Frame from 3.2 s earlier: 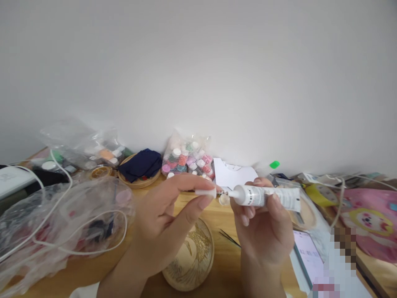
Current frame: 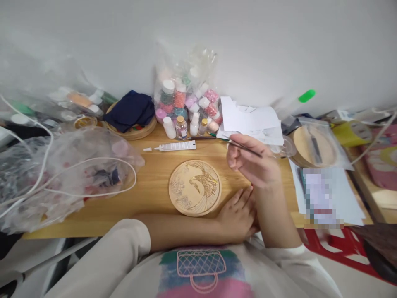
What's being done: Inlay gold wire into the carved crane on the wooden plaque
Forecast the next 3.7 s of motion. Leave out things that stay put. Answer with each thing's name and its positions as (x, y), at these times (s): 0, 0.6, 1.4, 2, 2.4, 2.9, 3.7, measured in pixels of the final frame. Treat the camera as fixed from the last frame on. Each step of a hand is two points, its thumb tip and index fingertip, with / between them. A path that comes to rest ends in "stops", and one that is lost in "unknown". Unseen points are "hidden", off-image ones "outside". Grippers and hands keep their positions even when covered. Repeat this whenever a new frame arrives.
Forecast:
black tweezers: (244, 148) (221, 148) (216, 154) (218, 153) (223, 151) (235, 163) (240, 179)
left hand: (262, 228)/(259, 201) (260, 227)/(261, 207) (261, 227)/(260, 209) (261, 227)/(260, 208) (260, 228)/(257, 206) (256, 227)/(253, 213) (193, 180)/(196, 179)
right hand: (240, 152)/(232, 140) (206, 149)/(215, 149) (207, 157)/(207, 156) (207, 155)/(208, 155) (210, 153)/(212, 154) (221, 166)/(223, 165) (225, 178)/(226, 179)

